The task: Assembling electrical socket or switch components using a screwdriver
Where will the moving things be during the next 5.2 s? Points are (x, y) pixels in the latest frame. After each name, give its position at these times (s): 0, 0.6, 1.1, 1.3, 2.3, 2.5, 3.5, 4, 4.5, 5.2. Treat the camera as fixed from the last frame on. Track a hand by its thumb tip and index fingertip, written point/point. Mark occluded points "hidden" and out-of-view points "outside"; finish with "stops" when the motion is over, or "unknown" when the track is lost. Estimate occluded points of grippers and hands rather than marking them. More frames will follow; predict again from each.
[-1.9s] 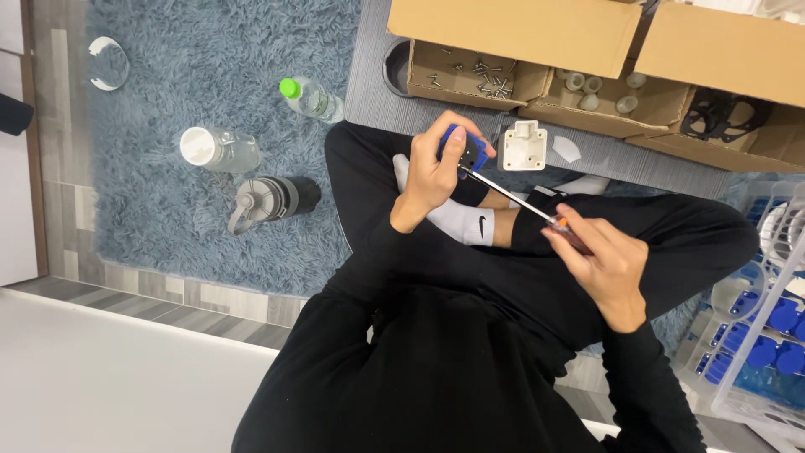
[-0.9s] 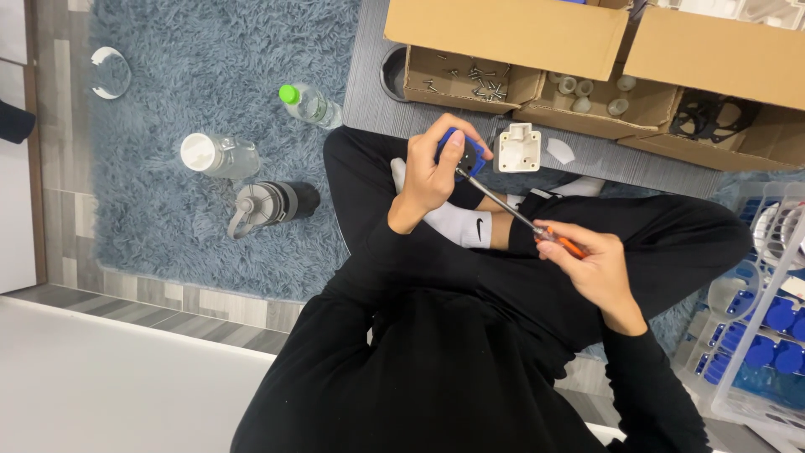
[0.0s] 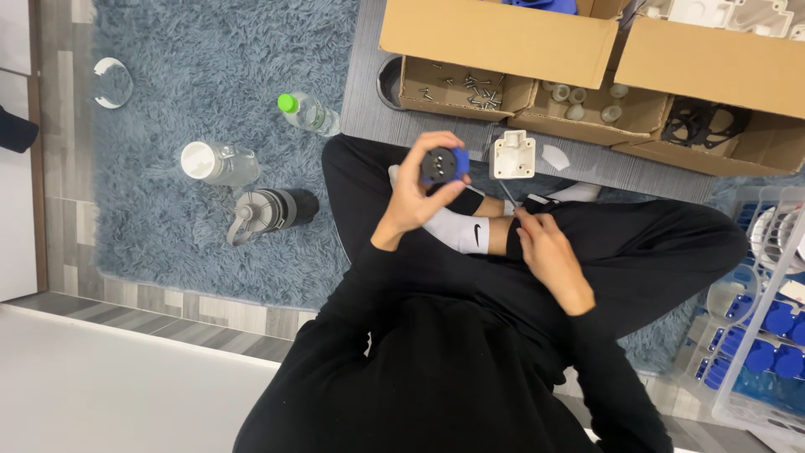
blue and black socket: (444, 165) (476, 200) (493, 225) (499, 232) (496, 228) (499, 225) (506, 215) (507, 212) (510, 215) (514, 212)
orange-handled screwdriver: (519, 213) (495, 241) stops
left hand: (462, 179)/(455, 142) (469, 188)/(485, 181) (486, 205)/(510, 202) (485, 201)/(509, 206) (486, 200)/(510, 207) (491, 221)/(517, 208) (505, 232)/(511, 197) (505, 231)/(509, 191) (504, 234)/(510, 194) (505, 232)/(515, 209)
right hand: (519, 229)/(516, 212) (489, 241)/(497, 210) (477, 235)/(501, 201) (481, 251)/(505, 210) (473, 245)/(507, 208) (478, 238)/(513, 204) (523, 224)/(530, 196) (523, 223)/(532, 194) (531, 228)/(531, 198) (530, 226)/(533, 195)

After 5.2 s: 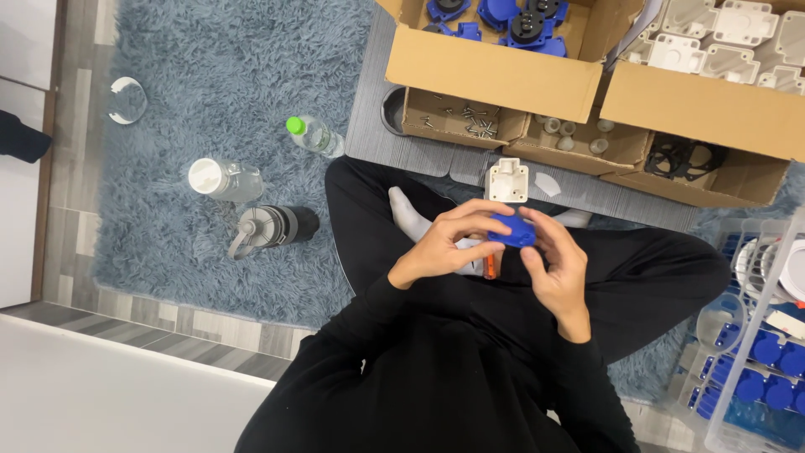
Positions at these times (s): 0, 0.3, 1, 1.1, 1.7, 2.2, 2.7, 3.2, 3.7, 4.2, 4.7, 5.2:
blue and black socket: (511, 230) (507, 232) (504, 227) (501, 230) (523, 51) hidden hidden hidden hidden hidden hidden hidden
white plastic socket housing: (507, 181) (507, 181) (507, 181) (507, 181) (507, 181) (507, 181) (507, 181) (506, 191) (509, 246) (476, 241) (482, 241) (490, 221)
left hand: (502, 248)/(511, 227) (505, 255)/(510, 211) (502, 256)/(508, 208) (501, 251)/(508, 208) (528, 91)/(527, 46) (535, 120)/(535, 88) (519, 208)/(481, 151) (524, 213)/(499, 167) (501, 275)/(500, 226) (472, 254)/(475, 207) (479, 268)/(481, 225) (464, 212)/(480, 191)
right hand: (526, 244)/(529, 215) (516, 244)/(523, 221) (518, 244)/(524, 224) (515, 246)/(520, 229) (516, 242)/(524, 221) (530, 241)/(534, 224) (523, 235)/(528, 217) (529, 237)/(535, 217) (538, 256)/(524, 217) (480, 264)/(492, 230) (497, 249)/(512, 211) (472, 240)/(505, 197)

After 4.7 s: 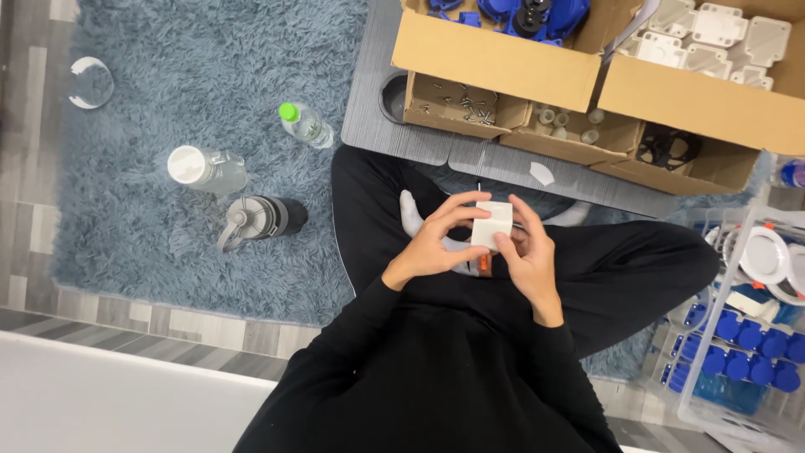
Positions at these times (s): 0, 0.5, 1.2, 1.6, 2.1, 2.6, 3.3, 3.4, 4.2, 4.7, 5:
white plastic socket housing: (492, 225) (498, 207) (491, 168) (495, 164) (507, 158) stops
small white paper scrap: (541, 174) (541, 174) (542, 160) (538, 177) (535, 163) (520, 159) (518, 154) (517, 153) (517, 154) hidden hidden
left hand: (489, 252)/(492, 209) (468, 199)/(482, 178) (471, 176)/(470, 163) (500, 194)/(483, 139) (514, 180)/(497, 135) (507, 184)/(496, 141) stops
right hand: (501, 234)/(516, 197) (480, 224)/(513, 182) (529, 177)/(543, 162) (543, 176)/(543, 176) (543, 158)/(544, 154) (531, 152)/(525, 143) (527, 147)/(521, 140) (527, 147)/(521, 140) (530, 155)/(523, 146) (506, 167)/(503, 161) (508, 166)/(503, 161)

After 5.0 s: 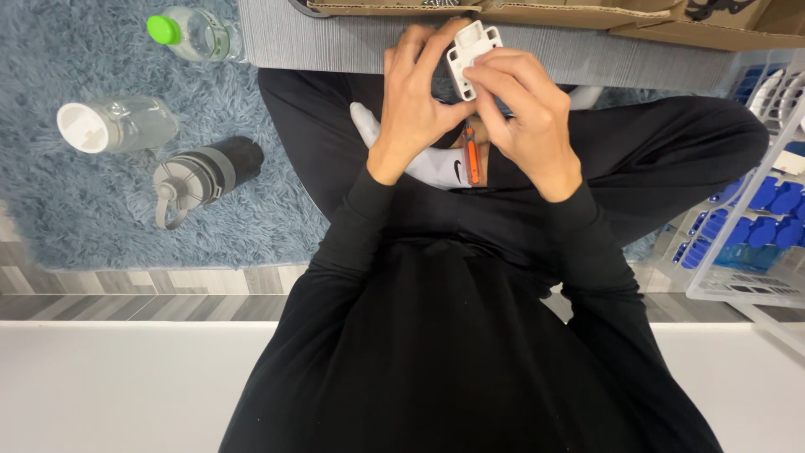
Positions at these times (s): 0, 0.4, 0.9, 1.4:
right hand: (479, 77)/(471, 73) (469, 57)/(460, 50) (470, 58)/(461, 52) (475, 60)/(465, 53)

